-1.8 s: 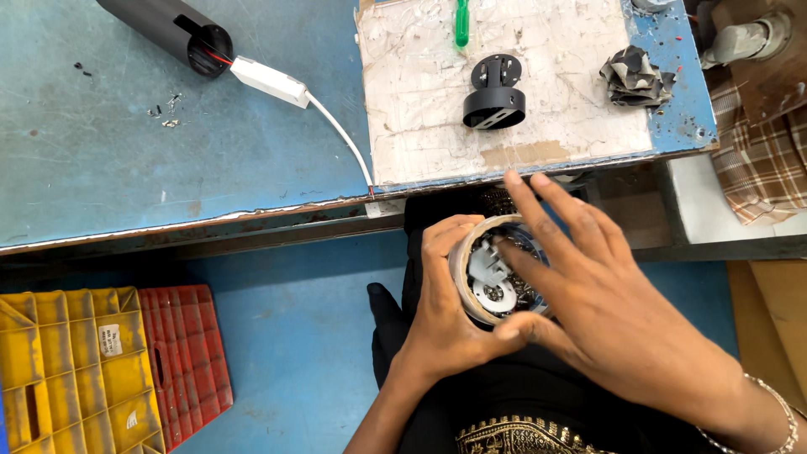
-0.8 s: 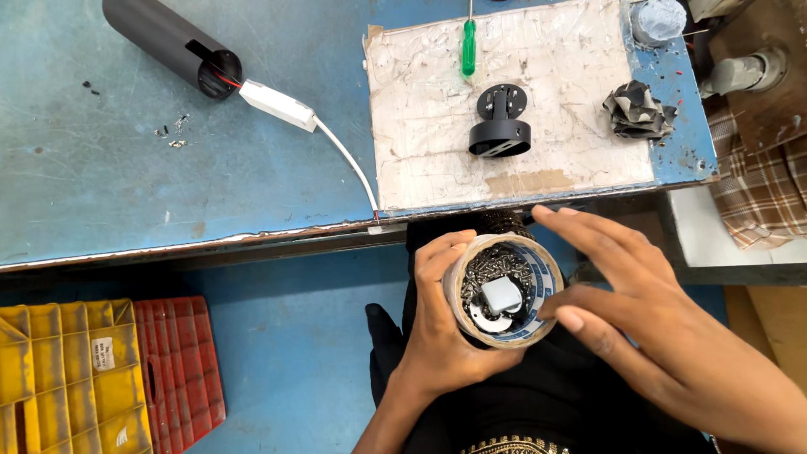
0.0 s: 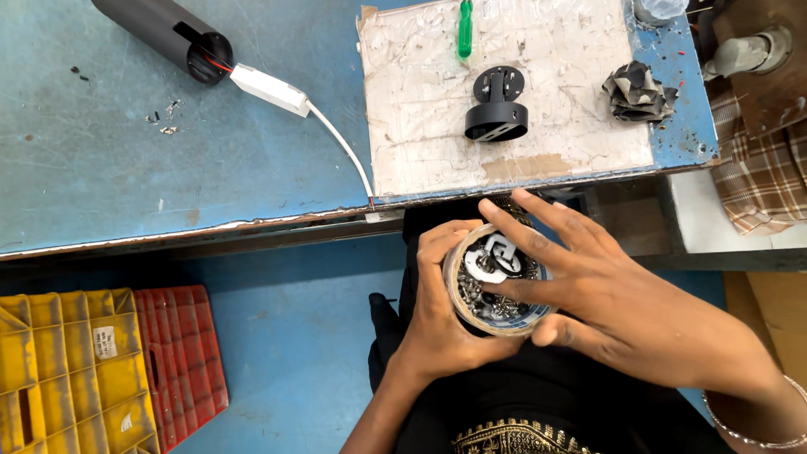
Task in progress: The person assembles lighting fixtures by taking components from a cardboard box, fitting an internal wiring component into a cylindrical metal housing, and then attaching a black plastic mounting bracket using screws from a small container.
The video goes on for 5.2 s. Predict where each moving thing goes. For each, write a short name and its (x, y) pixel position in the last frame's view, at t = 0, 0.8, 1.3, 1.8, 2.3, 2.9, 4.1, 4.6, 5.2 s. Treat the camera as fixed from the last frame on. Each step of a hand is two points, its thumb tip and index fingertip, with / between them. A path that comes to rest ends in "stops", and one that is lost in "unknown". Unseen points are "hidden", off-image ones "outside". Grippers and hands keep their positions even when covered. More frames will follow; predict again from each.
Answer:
round tape-roll container of screws: (501, 280) (504, 288) (502, 292) (512, 297) (506, 294) (508, 306) (507, 305) (499, 299) (495, 291)
left hand: (525, 329)/(461, 235) (524, 341)/(463, 245) (527, 346)/(464, 252) (534, 353)/(473, 255) (532, 349)/(464, 251) (528, 367)/(462, 262) (528, 357)/(466, 263) (519, 354)/(453, 257) (520, 342)/(452, 253)
right hand: (536, 350)/(493, 297) (578, 363)/(523, 327) (556, 381)/(513, 330) (534, 414)/(505, 338) (549, 381)/(496, 293) (622, 387)/(529, 331) (536, 398)/(493, 279) (642, 331)/(541, 301) (533, 366)/(525, 299)

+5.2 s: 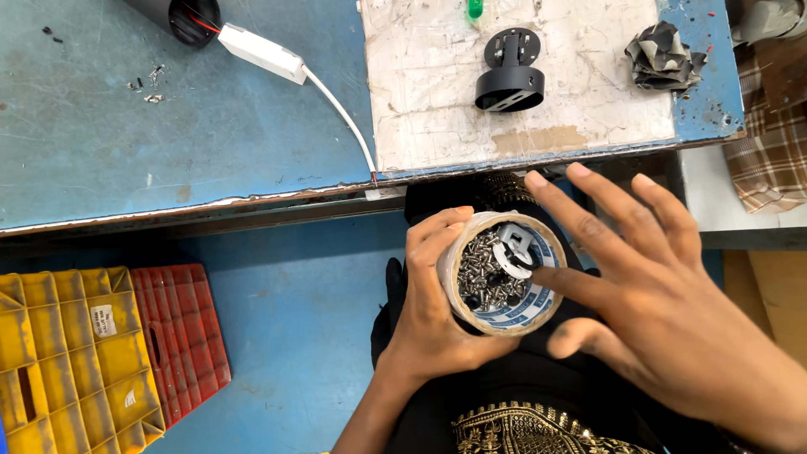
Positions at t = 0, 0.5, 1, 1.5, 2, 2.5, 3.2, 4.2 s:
left hand: (528, 326)/(460, 233) (546, 331)/(477, 235) (529, 326)/(464, 230) (537, 332)/(471, 239) (533, 332)/(472, 234) (531, 334)/(476, 236) (538, 323)/(471, 234) (551, 325)/(472, 235)
right hand: (547, 356)/(537, 283) (516, 399)/(494, 294) (640, 305)/(559, 254) (581, 318)/(521, 246) (571, 301)/(513, 242) (577, 326)/(506, 292) (538, 348)/(537, 248) (538, 339)/(516, 266)

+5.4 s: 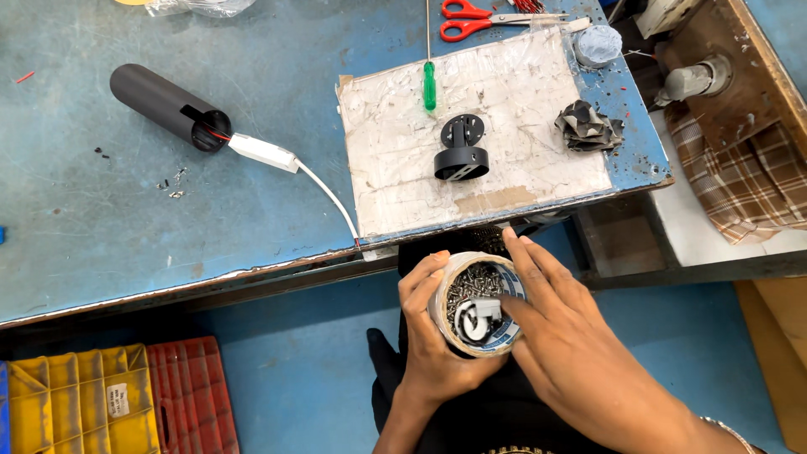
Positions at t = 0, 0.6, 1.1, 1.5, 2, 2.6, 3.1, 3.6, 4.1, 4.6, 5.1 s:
round tape-roll container of screws: (480, 304) (486, 306) (489, 314) (488, 314) (486, 315) (405, 287) (404, 278) (423, 288) (461, 290) (472, 301) (440, 297)
black round mounting bracket: (462, 151) (462, 151) (462, 151) (462, 151) (462, 151) (456, 154) (483, 118) (465, 157) (485, 157) stops
left hand: (515, 336)/(442, 274) (512, 342)/(440, 275) (519, 350)/(442, 283) (518, 351)/(442, 284) (515, 350)/(439, 283) (450, 314)/(361, 261) (450, 304)/(360, 253) (466, 316)/(374, 265) (496, 315)/(412, 271) (510, 325)/(424, 281) (481, 318)/(394, 277)
right hand: (517, 344)/(501, 299) (562, 328)/(516, 290) (551, 351)/(522, 330) (538, 348)/(505, 319) (566, 330)/(512, 292) (464, 176)/(476, 152) (512, 109)/(502, 116) (477, 175)/(487, 151) (491, 305)/(484, 265) (486, 311)/(469, 272) (489, 173)/(516, 132)

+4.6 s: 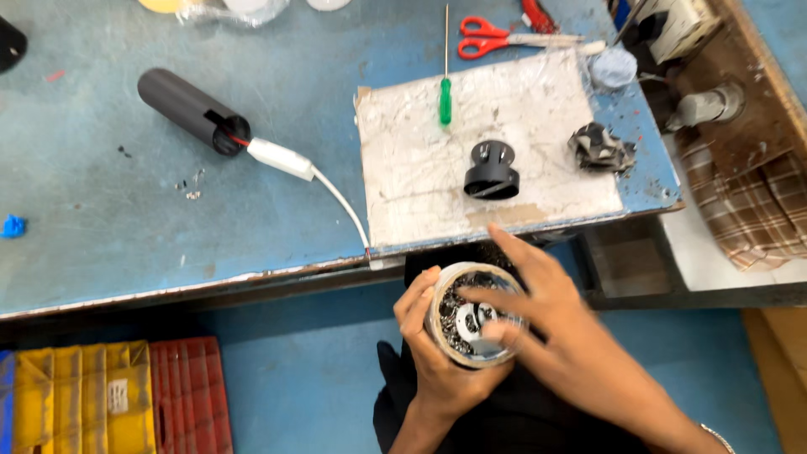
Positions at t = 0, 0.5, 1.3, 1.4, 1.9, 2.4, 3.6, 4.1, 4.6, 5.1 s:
round tape-roll container of screws: (477, 314) (445, 309) (406, 190) (397, 170) (387, 162) stops
black round mounting bracket: (492, 174) (491, 170) (603, 234) (615, 242) (520, 265) (454, 266) (430, 284) (334, 200) (333, 188) (337, 187)
left hand: (514, 340)/(430, 292) (485, 332)/(402, 287) (443, 212)/(369, 176) (433, 192)/(362, 160) (538, 309)/(512, 239) (470, 281)/(451, 257) (449, 305)/(426, 276) (341, 213)/(318, 197) (344, 206)/(307, 179) (264, 207)/(255, 200)
right hand: (491, 325)/(475, 285) (497, 189)/(525, 150) (623, 249)/(646, 219) (637, 259)/(664, 229) (549, 286)/(550, 261) (493, 198)/(494, 162) (482, 153)/(478, 141) (449, 178)/(445, 173) stops

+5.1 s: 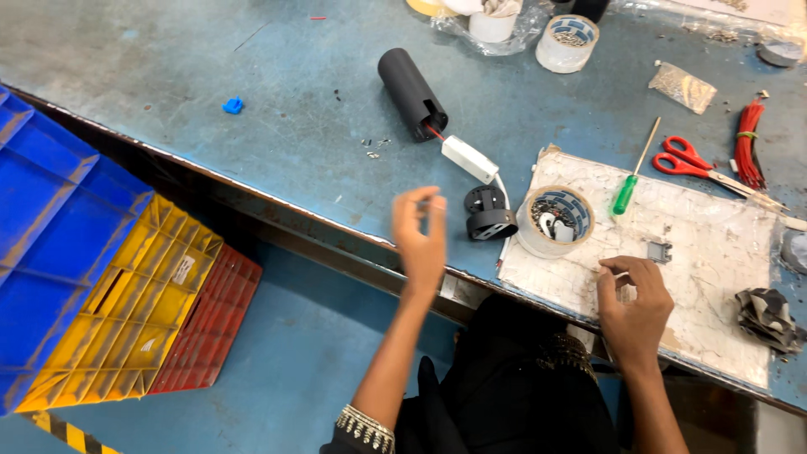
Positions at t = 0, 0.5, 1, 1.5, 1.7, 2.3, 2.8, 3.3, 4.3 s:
black round mounting bracket: (489, 214) (489, 214) (489, 214) (489, 214) (489, 214) (489, 214) (489, 214) (489, 214) (545, 265)
small black screw: (339, 98) (339, 98) (339, 98) (339, 96) (343, 94) (484, 179) (611, 374) (628, 409) (709, 382)
left hand: (440, 201)/(435, 191) (352, 153)/(352, 138) (365, 147)/(364, 139) (338, 97)/(329, 91) (343, 95)/(333, 94) (474, 183)/(484, 173) (598, 370)/(604, 330) (602, 372)/(593, 338) (583, 291)/(577, 258)
right hand: (607, 271)/(607, 263) (615, 272)/(614, 264) (612, 272)/(611, 265) (611, 270)/(612, 265) (611, 272)/(614, 265) (616, 278)/(618, 270) (661, 388)/(654, 358) (629, 426)/(623, 408) (707, 395)/(704, 380)

